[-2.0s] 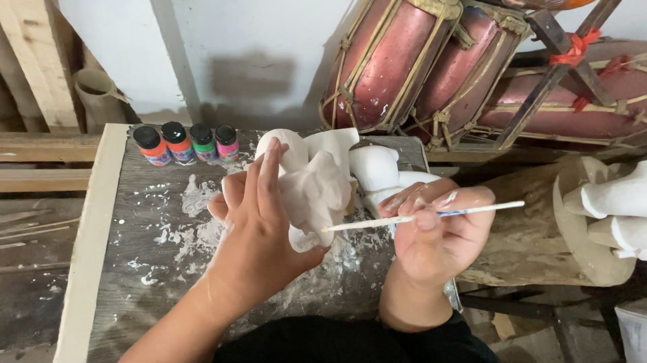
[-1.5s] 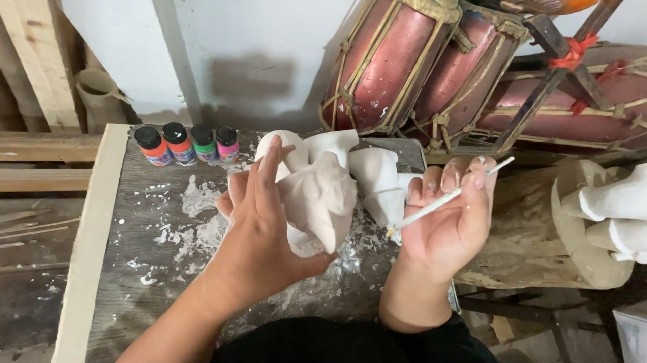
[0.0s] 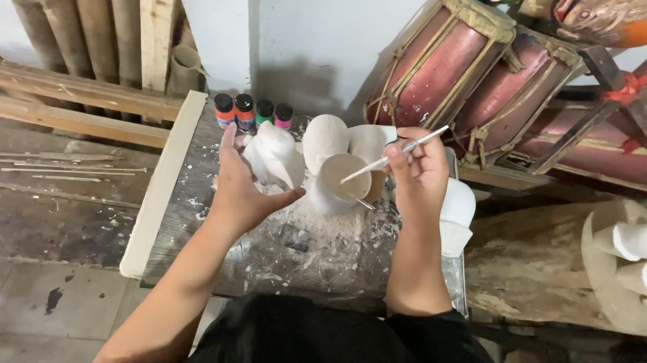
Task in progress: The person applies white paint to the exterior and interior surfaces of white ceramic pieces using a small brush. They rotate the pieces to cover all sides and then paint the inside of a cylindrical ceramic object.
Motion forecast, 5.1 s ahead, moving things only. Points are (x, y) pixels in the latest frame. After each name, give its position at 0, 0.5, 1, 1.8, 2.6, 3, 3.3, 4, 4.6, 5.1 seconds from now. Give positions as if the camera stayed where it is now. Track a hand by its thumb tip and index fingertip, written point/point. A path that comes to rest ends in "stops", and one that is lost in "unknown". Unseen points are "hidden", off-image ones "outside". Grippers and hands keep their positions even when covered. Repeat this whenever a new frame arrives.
thin white paintbrush: (394, 154) (404, 177) (399, 182) (401, 189) (380, 177) (383, 178) (385, 180) (386, 179) (385, 178) (384, 174)
left hand: (299, 195)/(228, 126) (277, 198)/(258, 124) (259, 195)/(278, 123) (282, 191)/(290, 121) (245, 142)/(259, 121) (271, 121)/(275, 120) (273, 138)/(274, 132) (278, 138)/(280, 131) (281, 134)/(282, 129) (279, 132)/(279, 127)
right hand: (392, 144)/(401, 131) (406, 167)/(414, 161) (402, 172)/(410, 169) (407, 180)/(414, 179) (383, 168)/(390, 169) (388, 170)/(396, 171) (391, 170)/(399, 172) (392, 170)/(398, 173) (389, 169)/(397, 171) (383, 168)/(391, 169)

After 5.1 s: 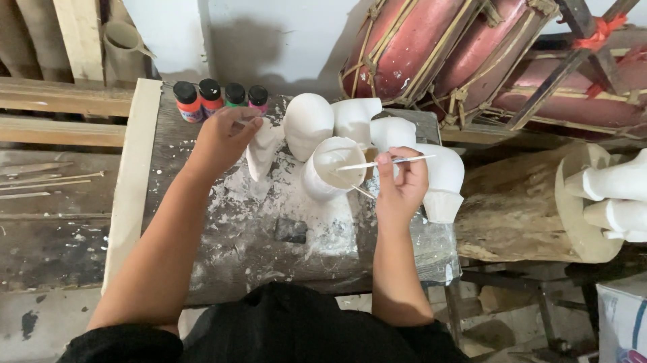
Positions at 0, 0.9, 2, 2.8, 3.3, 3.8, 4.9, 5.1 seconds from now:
small white carved puppet head: (262, 149) (277, 152) stops
thin white paintbrush: (386, 162) (362, 164) (366, 178) (375, 144) (378, 137) stops
white paint cup: (335, 168) (342, 175) (360, 192) (385, 152) stops
white puppet torso with neck hole: (355, 118) (355, 118) (350, 115) (474, 91) (413, 211) (324, 184) (329, 175) (329, 177)
thin stirring stick: (363, 192) (366, 194) (379, 217) (410, 170) (415, 173) stops
left hand: (263, 123)/(262, 116) (342, 203)/(313, 161) (356, 222)/(317, 172) (367, 177)/(348, 137) (341, 189)/(323, 150) (315, 202)/(316, 163) (346, 217)/(290, 161) (345, 212)/(290, 164)
right hand: (384, 155)/(392, 155) (398, 184)/(382, 146) (333, 158)/(373, 103) (435, 130)/(516, 109) (360, 228)/(443, 213) (307, 214)/(352, 164) (379, 120)/(383, 113) (379, 121)/(380, 119)

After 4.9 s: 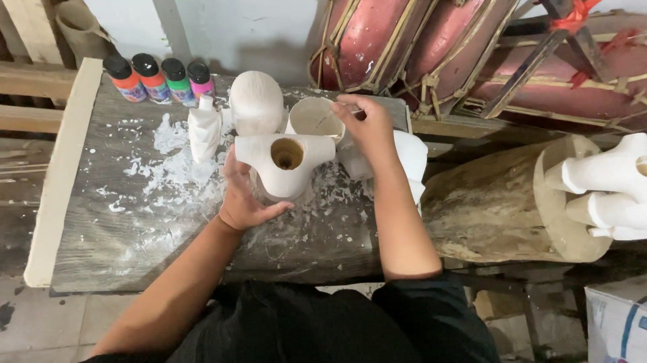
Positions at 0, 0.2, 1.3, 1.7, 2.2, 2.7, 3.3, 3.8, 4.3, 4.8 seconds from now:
thin white paintbrush: (330, 116) (330, 116) (340, 111) (340, 108) (350, 122) (358, 121) (359, 127) (366, 110) (383, 110) (362, 121)
white puppet torso with neck hole: (285, 162) (286, 165) (281, 172) (277, 170) (282, 172) (277, 170) (273, 167) (278, 171) stops
left hand: (297, 205)/(231, 143) (297, 200)/(233, 147) (297, 209)/(225, 152) (294, 204)/(220, 149) (290, 209)/(220, 158) (243, 151)/(241, 131) (279, 190)/(253, 148) (297, 203)/(253, 153) stops
right hand: (332, 103)/(339, 97) (331, 104)/(333, 102) (336, 108)/(334, 102) (335, 104)/(335, 100) (348, 115)/(350, 109) (372, 111)/(375, 107) (370, 117)/(375, 114) (416, 100)/(402, 102) (425, 94)/(419, 91) (380, 107)/(388, 100)

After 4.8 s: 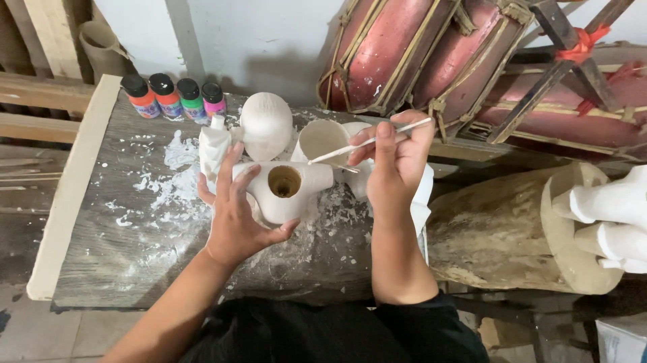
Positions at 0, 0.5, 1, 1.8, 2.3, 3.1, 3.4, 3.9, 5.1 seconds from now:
thin white paintbrush: (370, 141) (361, 139) (362, 135) (401, 125) (373, 154) (377, 113) (383, 133) (356, 136) (369, 137)
thin stirring stick: (348, 168) (348, 168) (348, 168) (348, 168) (343, 167) (321, 97) stops
right hand: (388, 128)/(396, 121) (365, 127)/(383, 118) (364, 125)/(371, 120) (414, 121)/(417, 110) (348, 177)/(344, 168) (353, 111)/(361, 94) (408, 117)/(404, 107) (367, 125)/(366, 117) (376, 130)/(373, 120)

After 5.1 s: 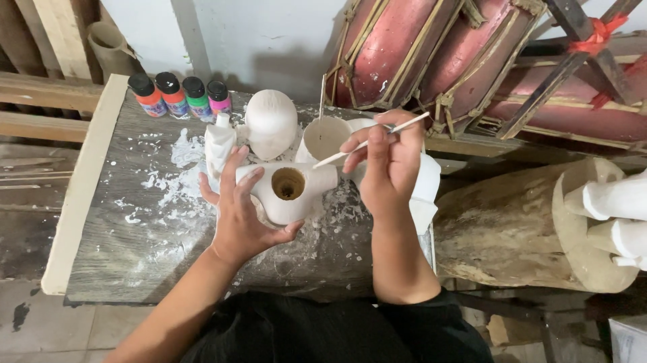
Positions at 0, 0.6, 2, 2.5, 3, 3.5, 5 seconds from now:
right hand: (377, 132)/(375, 122) (363, 136)/(362, 125) (384, 132)/(380, 116) (374, 137)/(370, 120) (375, 137)/(369, 121) (370, 135)/(368, 119) (379, 126)/(379, 119)

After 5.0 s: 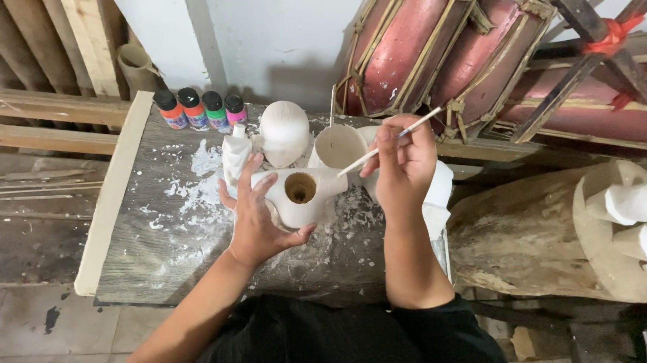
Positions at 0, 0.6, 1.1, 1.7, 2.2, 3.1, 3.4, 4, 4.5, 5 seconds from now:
thin white paintbrush: (388, 142) (378, 149) (368, 152) (383, 143) (388, 143) (375, 149) (365, 155) (374, 148) (379, 147) (388, 144)
right hand: (385, 132)/(386, 125) (372, 140)/(374, 135) (357, 145)/(362, 139) (376, 135)/(374, 128) (381, 133)/(379, 123) (366, 141)/(367, 132) (354, 149)/(359, 137) (366, 138)/(365, 130) (373, 137)/(372, 128) (382, 135)/(382, 123)

